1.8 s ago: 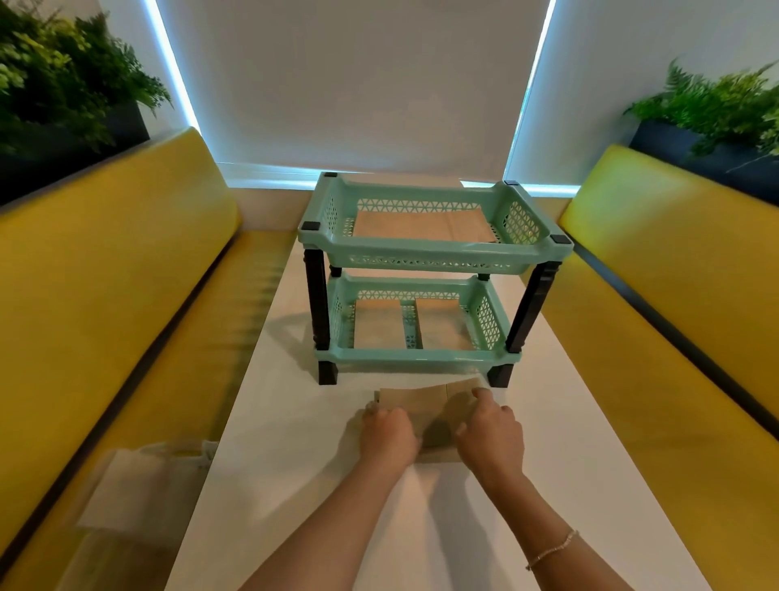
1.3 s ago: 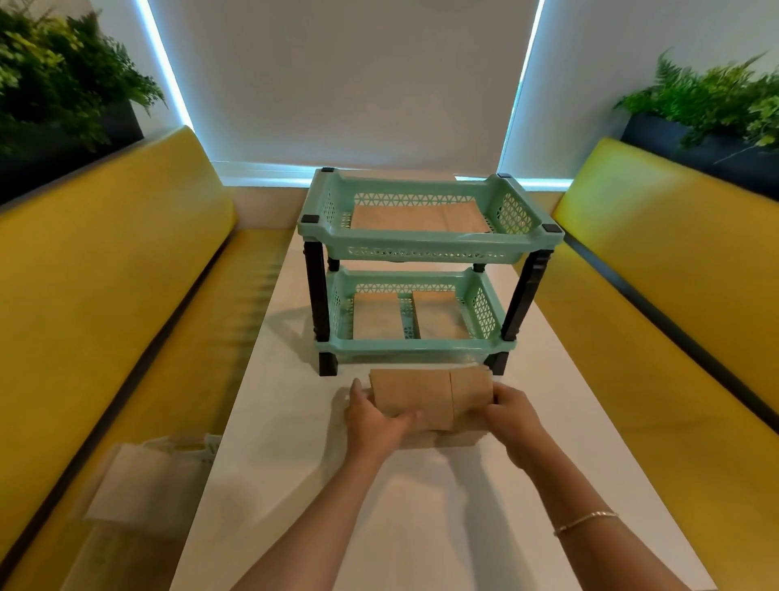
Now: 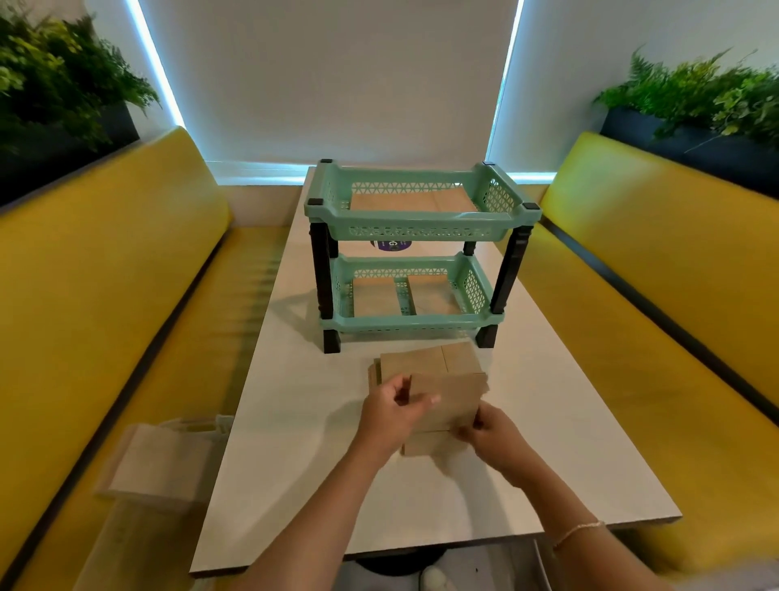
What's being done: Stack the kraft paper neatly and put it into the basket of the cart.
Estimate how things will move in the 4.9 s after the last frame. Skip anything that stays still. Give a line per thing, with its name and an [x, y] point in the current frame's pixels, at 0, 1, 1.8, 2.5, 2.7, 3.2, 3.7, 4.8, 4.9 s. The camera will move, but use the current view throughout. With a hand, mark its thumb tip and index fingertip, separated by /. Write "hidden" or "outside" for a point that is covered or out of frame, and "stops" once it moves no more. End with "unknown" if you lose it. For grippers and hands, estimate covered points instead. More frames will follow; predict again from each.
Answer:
bundle of kraft paper bags: [446, 401] [392, 294] [376, 288] [376, 295] stops
bundle of kraft paper bags: [424, 363] [424, 363] [424, 363] [427, 369] [428, 370] [425, 365] [424, 364] [433, 383] [439, 398]
left hand: [439, 398]/[431, 383] [380, 313]/[364, 292] [366, 302]/[363, 300] [408, 370]/[391, 351] [412, 383]/[392, 357] [410, 383]/[389, 369] [409, 383]/[388, 373] [415, 391]/[388, 357] [417, 404]/[399, 377]
right hand: [457, 429]/[446, 416] [413, 313]/[424, 289] [390, 301]/[391, 302] [461, 346]/[471, 334] [463, 367]/[467, 365] [458, 360]/[458, 339] [450, 363]/[463, 330] [484, 398]/[468, 381] [484, 414]/[474, 394]

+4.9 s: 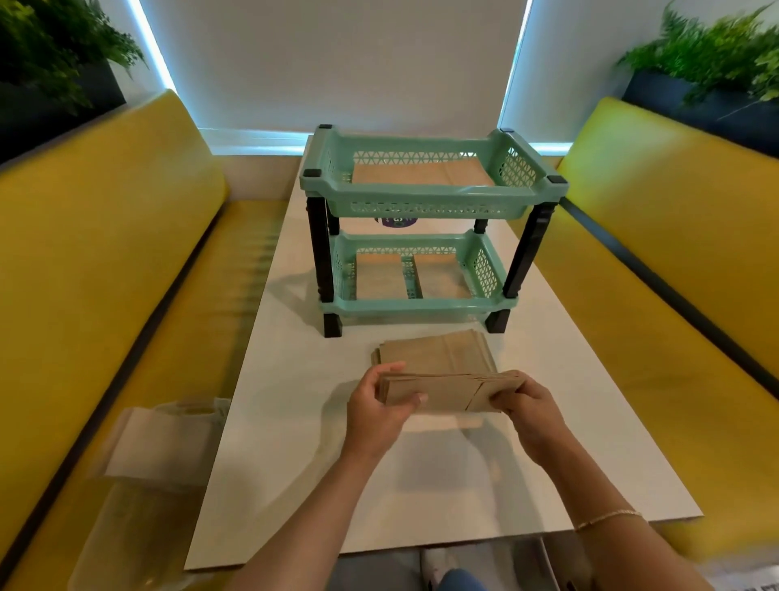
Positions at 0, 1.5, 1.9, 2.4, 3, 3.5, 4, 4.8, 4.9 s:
bundle of kraft paper bags: [448, 392] [456, 396] [448, 331] [444, 267] [441, 273] stops
bundle of kraft paper bags: [436, 355] [436, 355] [436, 355] [436, 355] [436, 355] [436, 355] [438, 359] [448, 411] [447, 411]
left hand: [424, 398]/[404, 368] [424, 433]/[421, 402] [430, 372]/[423, 358] [435, 278]/[429, 276] [433, 283]/[429, 288] [426, 314]/[420, 305] [419, 376]/[410, 367] [430, 411]/[401, 373] [435, 418]/[405, 379]
right hand: [495, 408]/[485, 388] [454, 430]/[458, 404] [465, 378]/[463, 364] [463, 271]/[468, 264] [457, 286]/[463, 282] [475, 306]/[481, 288] [476, 367]/[487, 344] [477, 426]/[471, 403] [474, 424]/[472, 399]

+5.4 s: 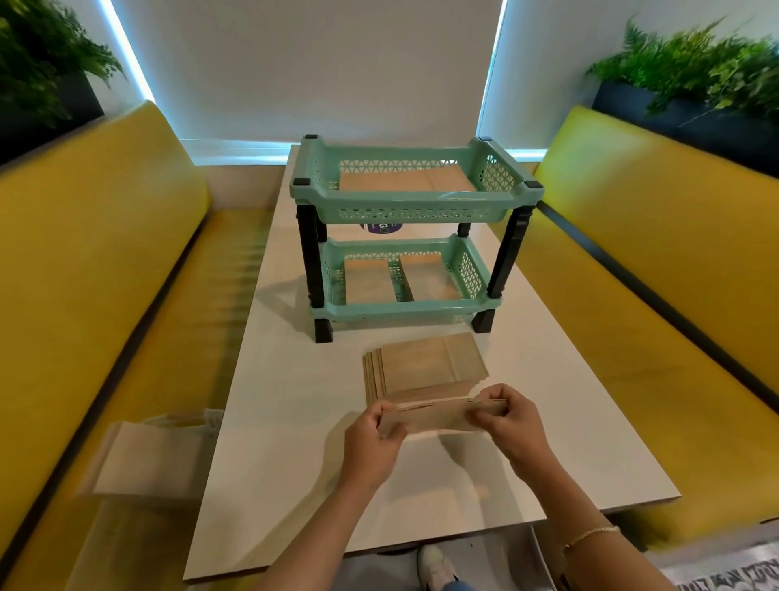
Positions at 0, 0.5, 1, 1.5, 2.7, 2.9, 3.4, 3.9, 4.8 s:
bundle of kraft paper bags: [441, 416] [429, 371] [378, 266] [371, 273] [369, 280] stops
bundle of kraft paper bags: [430, 366] [430, 366] [430, 366] [430, 366] [427, 358] [425, 354] [435, 376] [446, 408] [461, 396]
left hand: [408, 424]/[403, 410] [392, 360]/[389, 346] [362, 274]/[358, 270] [359, 290]/[349, 285] [405, 374]/[392, 360] [403, 375]/[391, 360] [418, 371]/[366, 335] [429, 423]/[402, 382] [439, 405]/[427, 383]
right hand: [469, 417]/[475, 408] [460, 372]/[456, 365] [396, 281]/[396, 285] [383, 286]/[388, 290] [465, 359]/[469, 356] [464, 354]/[462, 338] [483, 386]/[472, 374] [467, 415]/[471, 391] [466, 415]/[461, 402]

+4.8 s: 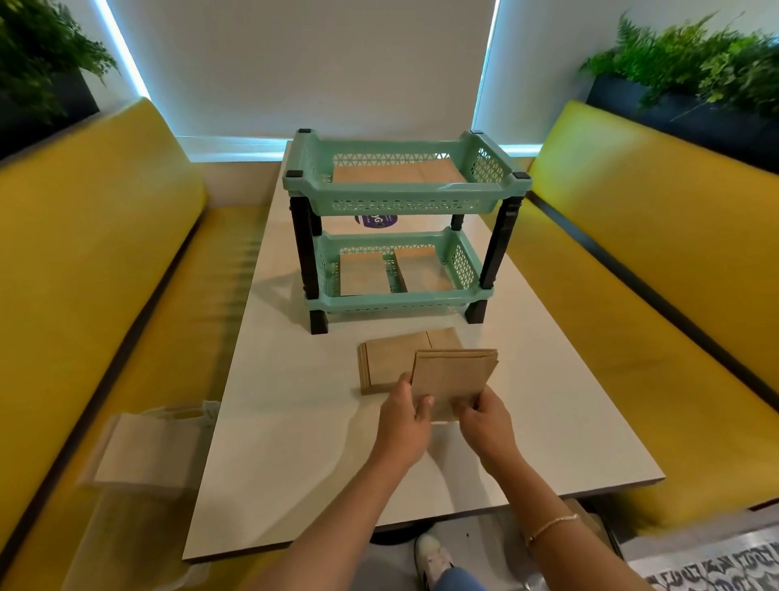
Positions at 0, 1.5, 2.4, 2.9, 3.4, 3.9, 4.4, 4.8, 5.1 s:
bundle of kraft paper bags: [452, 381] [423, 265] stops
bundle of kraft paper bags: [402, 355] [402, 355] [414, 355] [408, 348] [405, 347] [427, 400] [442, 399] [435, 390] [442, 377]
left hand: [430, 391]/[420, 371] [417, 279]/[409, 274] [385, 367]/[377, 356] [386, 367]/[374, 354] [391, 367]/[352, 338] [417, 411]/[354, 356] [430, 417]/[407, 375] [414, 389]/[406, 377] [433, 387]/[427, 370]
right hand: [458, 401]/[453, 388] [439, 276]/[446, 267] [450, 351]/[453, 353] [448, 340]/[443, 331] [454, 350]/[442, 340] [477, 416]/[472, 402] [464, 405]/[469, 376] [470, 397]/[463, 389] [451, 410]/[444, 390]

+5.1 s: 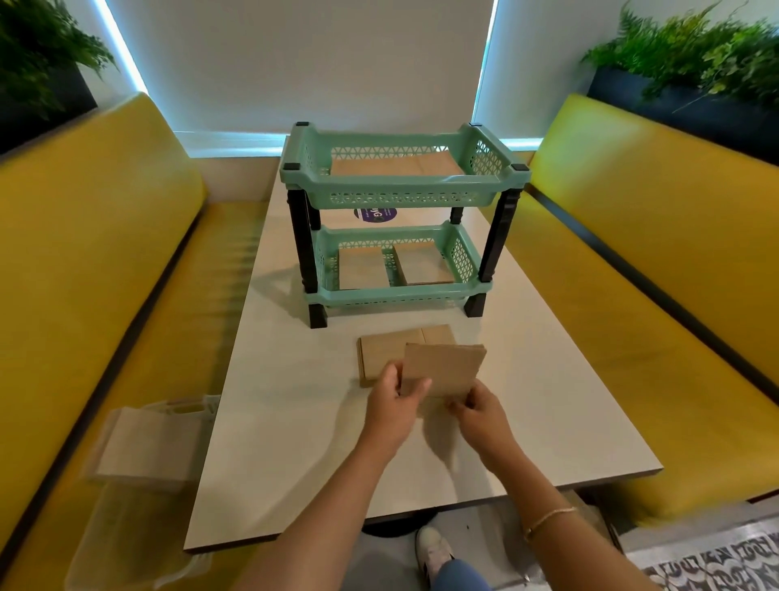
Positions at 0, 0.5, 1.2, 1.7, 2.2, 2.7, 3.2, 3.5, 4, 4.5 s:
bundle of kraft paper bags: [441, 369] [433, 370] [366, 251] [363, 260] stops
bundle of kraft paper bags: [392, 347] [392, 347] [392, 347] [392, 347] [392, 347] [408, 348] [417, 360] [432, 374] [427, 384] [439, 373]
left hand: [432, 379]/[425, 362] [403, 393]/[402, 385] [347, 259]/[330, 242] [347, 269]/[340, 265] [376, 297]/[371, 288] [379, 364]/[374, 354] [402, 367]/[359, 330] [424, 393]/[398, 359] [401, 393]/[384, 366] [426, 386]/[418, 366]
right hand: [450, 403]/[443, 383] [451, 397]/[442, 391] [381, 261]/[384, 256] [375, 275]/[380, 270] [428, 295]/[433, 284] [445, 357]/[460, 330] [465, 368]/[450, 357] [459, 389]/[454, 367] [458, 386]/[461, 369] [448, 404]/[442, 386]

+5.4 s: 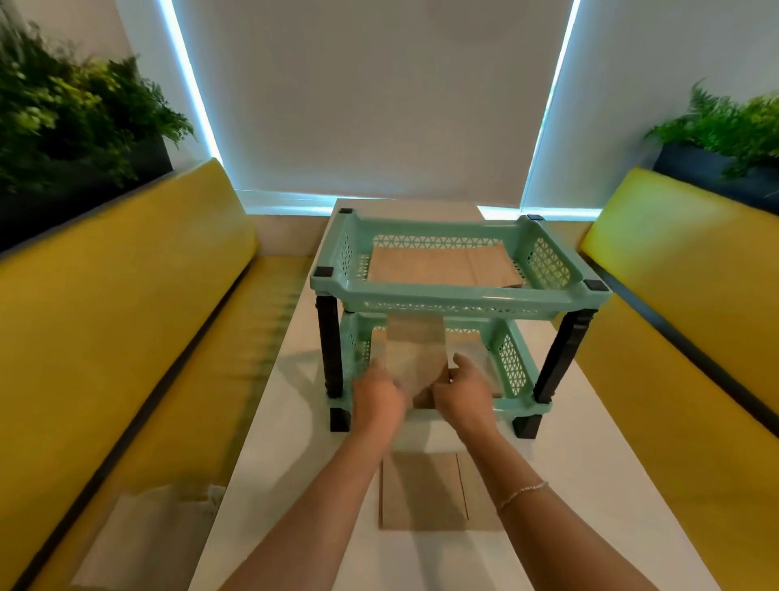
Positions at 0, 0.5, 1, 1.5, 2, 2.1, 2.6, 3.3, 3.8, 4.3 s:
bundle of kraft paper bags: [416, 358] [399, 352] [396, 352] [395, 359] stops
bundle of kraft paper bags: [436, 491] [436, 491] [436, 491] [436, 491] [437, 504] [437, 502] [438, 504] [451, 517] [468, 562] [464, 472]
left hand: [394, 375]/[388, 363] [382, 366]/[373, 352] [384, 366]/[372, 355] [407, 445]/[391, 427] [390, 519]/[368, 469] [396, 524]/[369, 474] [406, 530]/[379, 474] [436, 510]/[377, 448] [449, 564]/[435, 529] [430, 445]/[423, 429]
right hand: [431, 388]/[444, 362] [411, 363]/[417, 353] [408, 363]/[414, 353] [465, 444]/[481, 419] [470, 524]/[481, 510] [474, 523]/[477, 503] [502, 517]/[496, 480] [510, 526]/[494, 509] [509, 562]/[507, 547] [515, 475]/[506, 466]

